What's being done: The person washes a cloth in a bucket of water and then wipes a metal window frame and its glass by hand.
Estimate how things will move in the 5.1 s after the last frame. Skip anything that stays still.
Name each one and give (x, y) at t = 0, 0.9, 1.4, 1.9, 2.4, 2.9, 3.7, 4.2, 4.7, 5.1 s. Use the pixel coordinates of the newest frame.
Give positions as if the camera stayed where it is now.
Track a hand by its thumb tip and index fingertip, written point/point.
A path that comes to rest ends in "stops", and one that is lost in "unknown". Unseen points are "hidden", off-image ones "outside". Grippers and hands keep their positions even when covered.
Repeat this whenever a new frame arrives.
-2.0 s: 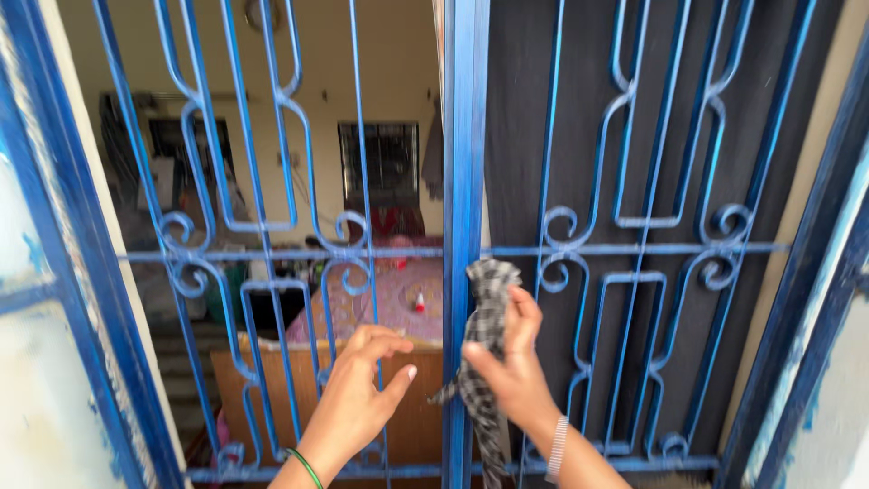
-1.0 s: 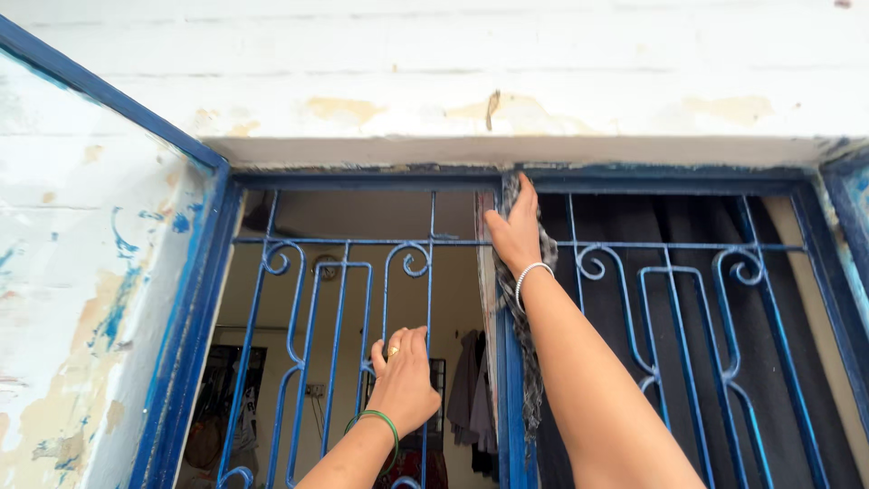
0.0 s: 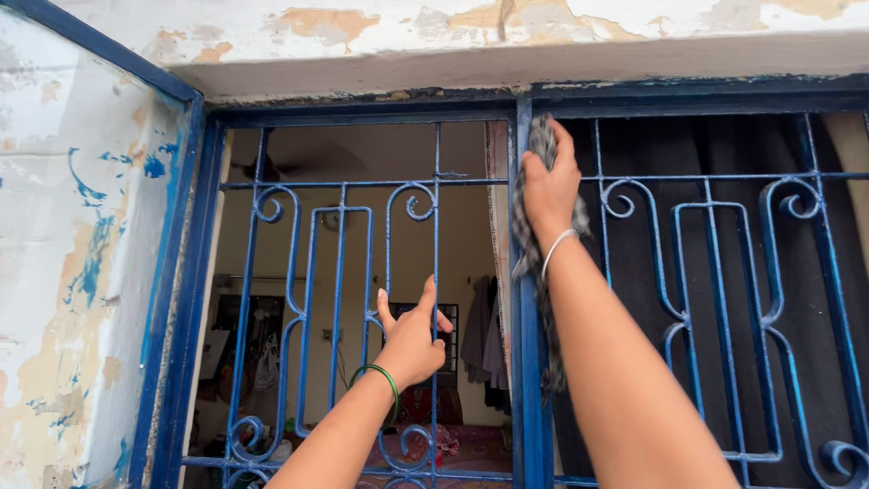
black and grey checkered cloth: (543, 224) (534, 208) (535, 220) (551, 353) (552, 307) (550, 199) (546, 429) (537, 254) (555, 251) (530, 323)
left hand: (437, 347)/(432, 273) (433, 351)/(430, 273) (429, 357)/(427, 277) (426, 354)/(420, 277) (424, 349)/(419, 273) (440, 343)/(428, 277) (433, 354)/(420, 287) (447, 352)/(419, 283) (433, 349)/(423, 294) (428, 356)/(421, 308)
right hand: (530, 158)/(550, 127) (523, 140)/(548, 110) (509, 151)/(534, 110) (484, 348)/(527, 295) (483, 278)/(526, 228) (491, 161)/(515, 117) (472, 442)/(508, 384) (471, 220)/(513, 182) (508, 171)/(522, 150) (494, 257)/(510, 238)

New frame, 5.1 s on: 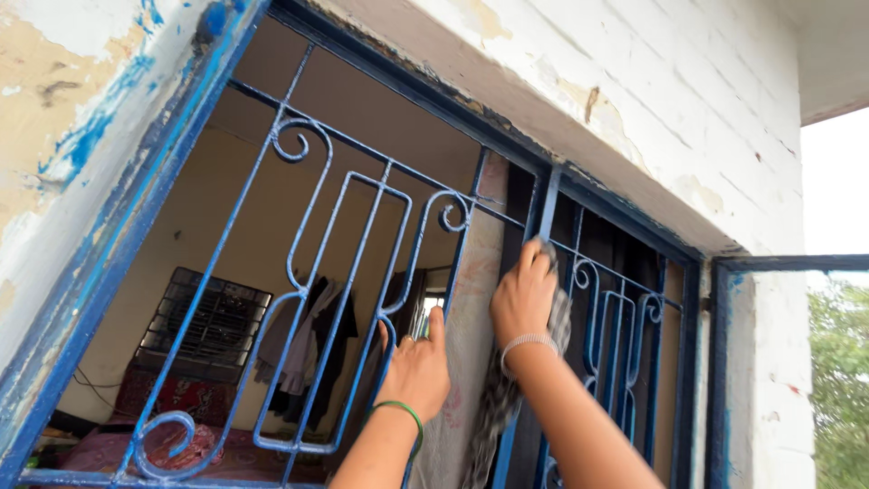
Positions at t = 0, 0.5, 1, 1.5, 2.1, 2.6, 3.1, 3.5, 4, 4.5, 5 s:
black and grey checkered cloth: (530, 346) (516, 446) outside outside outside outside outside outside outside outside outside
left hand: (430, 359)/(430, 306) (433, 355)/(427, 315) (420, 410)/(415, 362) outside outside outside (496, 472)/(483, 452) outside outside outside (505, 433)/(505, 426)
right hand: (513, 277)/(529, 265) (478, 428)/(496, 419) outside outside outside outside outside outside outside outside (562, 488)/(551, 463)

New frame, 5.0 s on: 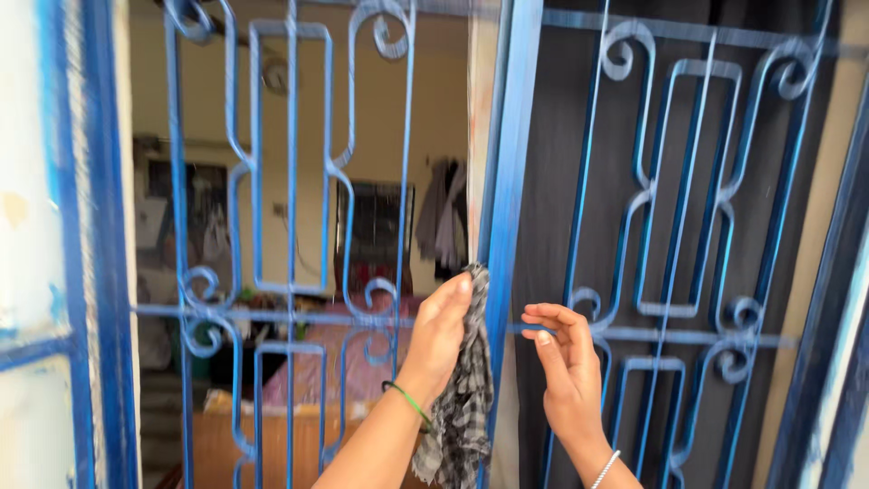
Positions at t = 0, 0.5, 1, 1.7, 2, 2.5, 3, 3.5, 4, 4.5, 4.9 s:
black and grey checkered cloth: (464, 387) (496, 189) (503, 68) (474, 294) (463, 434) outside outside outside outside outside outside
left hand: (467, 282)/(489, 278) (513, 15)/(533, 38) outside (473, 139)/(501, 147) (459, 307)/(477, 308) outside outside outside outside outside outside
right hand: (543, 333)/(538, 310) (542, 101)/(534, 82) (533, 88)/(532, 71) (524, 139)/(518, 104) (526, 174)/(521, 112) (495, 453)/(498, 418) outside outside outside outside outside

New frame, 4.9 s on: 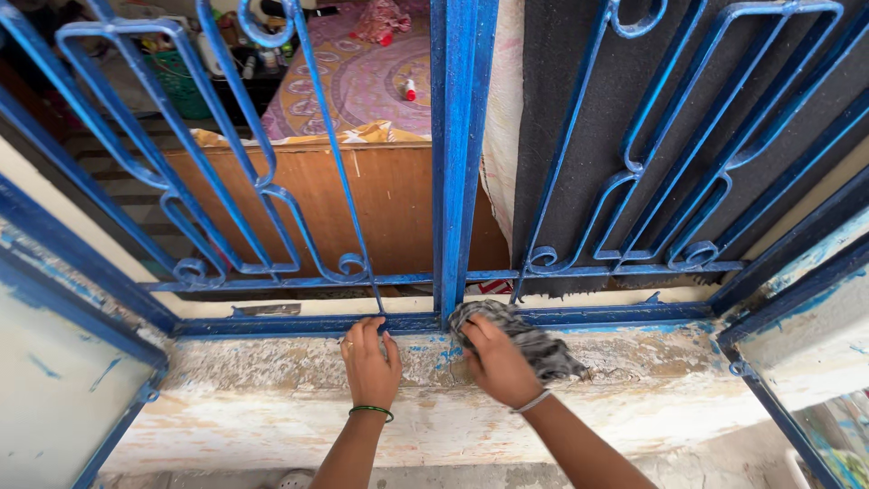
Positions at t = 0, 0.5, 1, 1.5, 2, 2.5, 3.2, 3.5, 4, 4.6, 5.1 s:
black and grey checkered cloth: (523, 342) (519, 333) (495, 316) (460, 287) (467, 321) (600, 337) (663, 329) (647, 339) (645, 345) (580, 343) (524, 359)
left hand: (388, 335)/(383, 322) (401, 342)/(382, 323) (402, 342)/(379, 318) (402, 344)/(382, 321) stops
right hand: (469, 351)/(468, 328) (477, 347)/(478, 333) (497, 322)/(500, 303) (450, 309)/(454, 283) (460, 339)/(455, 317) (604, 330)/(618, 300) (674, 313)/(724, 301) (650, 313)/(690, 311) (645, 313)/(661, 320) (520, 334)/(532, 331) (542, 358)/(522, 319)

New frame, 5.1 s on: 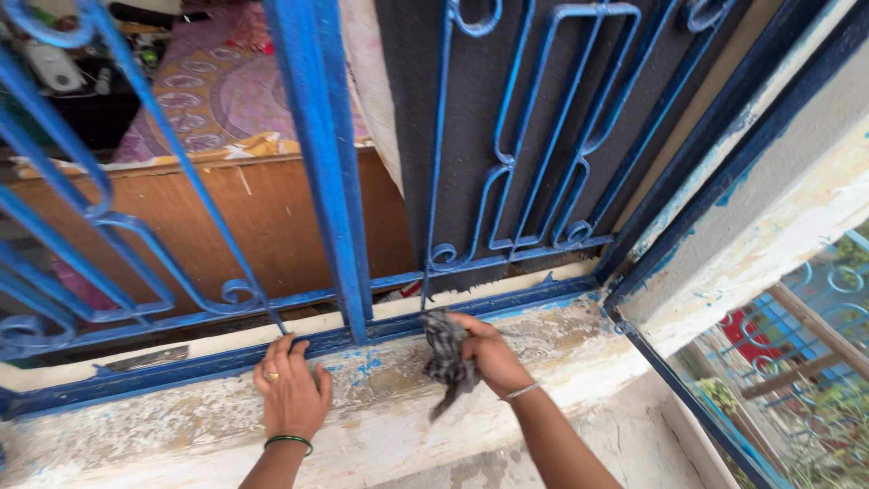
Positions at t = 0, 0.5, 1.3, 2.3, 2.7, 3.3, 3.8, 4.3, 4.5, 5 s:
black and grey checkered cloth: (448, 356) (420, 387) (376, 344) (406, 319) (405, 311) (447, 326) (438, 297) (443, 294) (453, 319) (413, 326)
left hand: (318, 369)/(302, 346) (385, 374)/(379, 373) (374, 225)/(312, 180) (365, 214)/(336, 215) (367, 212)/(342, 200) stops
right hand: (465, 352)/(442, 317) (448, 355)/(450, 359) (387, 339)/(375, 281) (396, 283)/(396, 252) (392, 305)/(370, 269) (469, 333)/(467, 294) (447, 280)/(440, 251) (461, 303)/(448, 267) (472, 331)/(467, 299) (442, 292)/(442, 264)

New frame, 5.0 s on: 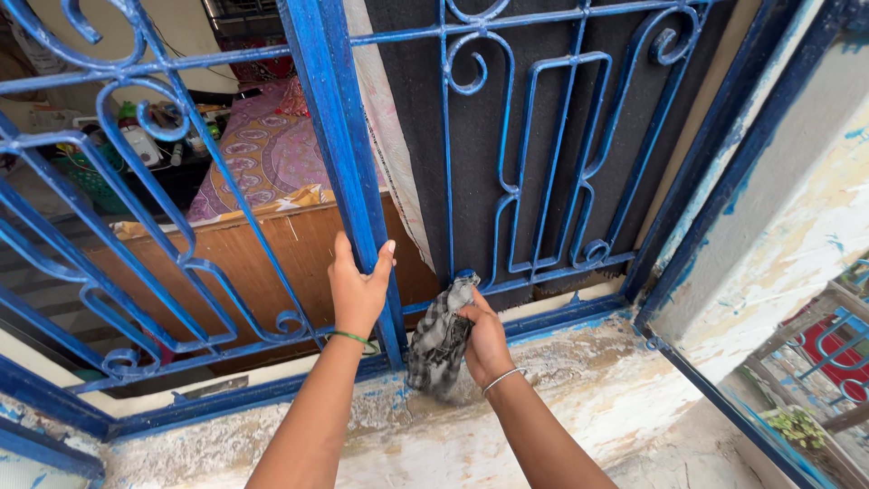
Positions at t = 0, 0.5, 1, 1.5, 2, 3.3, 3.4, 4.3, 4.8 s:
black and grey checkered cloth: (440, 342) (471, 337) (487, 311) (496, 325) (486, 325) (524, 329) (534, 325) (526, 333) (462, 401)
left hand: (391, 241)/(371, 236) (391, 243)/(371, 236) (391, 242)/(373, 235) (392, 243)/(373, 238) (391, 243)/(373, 238) (390, 242)/(370, 242) (390, 244)/(371, 243) (391, 245)/(372, 242) (364, 351)/(325, 331)
right hand: (463, 310)/(464, 285) (492, 322)/(476, 286) (498, 328)/(482, 288) (509, 339)/(500, 306) (501, 334)/(489, 291) (544, 320)/(537, 277) (558, 309)/(541, 271) (533, 317)/(530, 275) (494, 397)/(473, 350)

